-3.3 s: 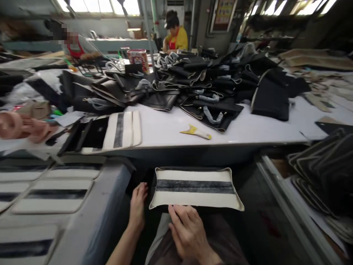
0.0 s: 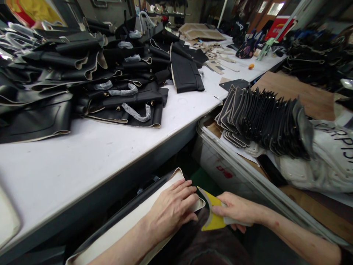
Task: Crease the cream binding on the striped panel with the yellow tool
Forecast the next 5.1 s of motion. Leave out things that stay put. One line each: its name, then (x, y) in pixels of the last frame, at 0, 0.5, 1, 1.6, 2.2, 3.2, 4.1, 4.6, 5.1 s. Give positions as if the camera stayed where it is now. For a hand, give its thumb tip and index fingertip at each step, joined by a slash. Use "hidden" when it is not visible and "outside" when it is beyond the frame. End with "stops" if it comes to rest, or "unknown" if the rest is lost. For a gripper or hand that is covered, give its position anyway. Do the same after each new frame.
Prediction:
cream panel with dark stripe on black bag body: (137, 225) (135, 223) (136, 220) (137, 217) (138, 216) (133, 219) (127, 230) (132, 234) (134, 232)
yellow forked creasing tool: (215, 213) (212, 212) (209, 212) (207, 210) (206, 209) (196, 208) (196, 244) (203, 219) (209, 199)
left hand: (199, 221)/(198, 201) (200, 219)/(196, 202) (199, 218)/(198, 200) (197, 212)/(200, 198) (196, 210)/(199, 197) (189, 202)/(195, 189) (201, 205)/(197, 201) (197, 205)/(199, 198) (199, 211)/(200, 203)
right hand: (211, 209)/(218, 220) (206, 208)/(212, 217) (204, 207)/(207, 217) (202, 205)/(206, 216) (201, 204)/(204, 215) (191, 202)/(197, 217) (183, 216)/(187, 237) unknown

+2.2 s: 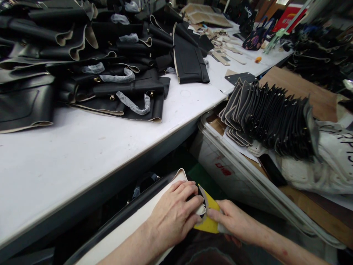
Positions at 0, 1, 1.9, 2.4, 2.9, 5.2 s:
cream panel with dark stripe on black bag body: (137, 227) (131, 231) (124, 243) (130, 249) (132, 248) (150, 227)
yellow forked creasing tool: (212, 215) (203, 215) (203, 252) (209, 225) (215, 204) hidden
left hand: (203, 219)/(206, 204) (196, 210)/(202, 196) (209, 214)/(204, 208) (204, 213)/(206, 205) (207, 220)/(207, 211) (175, 176)/(176, 184)
right hand: (206, 210)/(208, 220) (196, 208)/(201, 223) (187, 223)/(192, 246) unknown

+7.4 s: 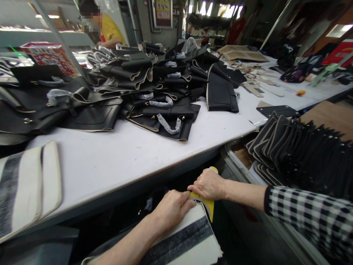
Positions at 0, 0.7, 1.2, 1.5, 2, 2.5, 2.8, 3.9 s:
cream panel with dark stripe on black bag body: (161, 247) (160, 253) (151, 261) (153, 259) (156, 257) (161, 252) (163, 250) (160, 250)
yellow forked creasing tool: (207, 199) (208, 208) (204, 219) (207, 225) (210, 231) (239, 239) (225, 223) (225, 229)
left hand: (194, 201)/(188, 208) (196, 203)/(190, 208) (196, 190)/(196, 203) (204, 200)/(203, 204) (205, 208)/(206, 204) (203, 205)/(203, 203) (204, 208)/(202, 205) (209, 222)/(206, 206)
right hand: (189, 188)/(200, 189) (191, 190)/(201, 196) (194, 194)/(202, 203) (200, 199)/(208, 211) (205, 205)/(211, 218) (249, 219)/(220, 220) (215, 222)/(212, 207) (212, 231)/(210, 216)

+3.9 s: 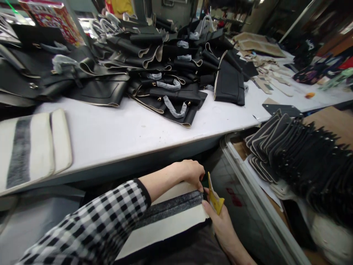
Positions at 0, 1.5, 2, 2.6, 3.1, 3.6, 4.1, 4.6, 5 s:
cream panel with dark stripe on black bag body: (159, 211) (144, 215) (144, 212) (123, 225) (127, 223) (131, 224) (126, 227) (122, 230) (125, 223)
yellow forked creasing tool: (217, 202) (106, 203) (101, 202) (105, 201) (108, 202) (115, 208) (121, 208) (88, 196) (105, 196)
left hand: (204, 194)/(202, 183) (114, 199)/(125, 200) (101, 195)/(108, 195) (92, 221)/(89, 212) (88, 222)/(92, 222) (93, 221)/(100, 223) (84, 214)/(102, 199) (88, 214)/(101, 198) (93, 211)/(106, 196)
right hand: (205, 202)/(204, 192) (75, 204)/(106, 193) (65, 214)/(98, 196) (65, 218)/(98, 198) (70, 219)/(101, 198) (76, 219)/(111, 202) (96, 206)/(122, 200) (81, 199)/(92, 196) (94, 209)/(96, 202)

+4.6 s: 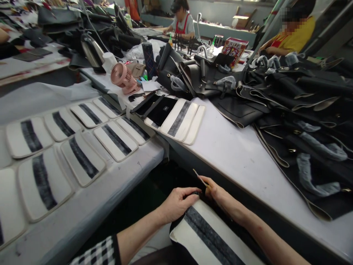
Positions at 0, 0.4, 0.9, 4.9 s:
cream panel with dark stripe on black bag body: (216, 244) (216, 238) (222, 246) outside
yellow forked creasing tool: (205, 184) (206, 193) (219, 205) hidden
left hand: (199, 196)/(204, 191) (199, 196)/(203, 190) (206, 196)/(207, 197) (210, 207)/(215, 206)
right hand: (210, 187)/(199, 181) (200, 195)/(195, 186) (213, 209)/(206, 193) unknown

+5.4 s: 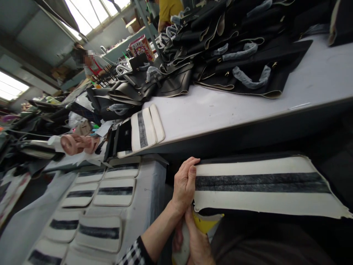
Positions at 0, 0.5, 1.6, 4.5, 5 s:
cream panel with dark stripe on black bag body: (262, 183) (256, 177) (265, 189) (254, 172) (244, 182)
yellow forked creasing tool: hidden (203, 217) (210, 226) (240, 102) (240, 102)
left hand: (193, 167)/(200, 161) (192, 166)/(199, 161) (213, 167)/(209, 160) (192, 193)/(190, 178) unknown

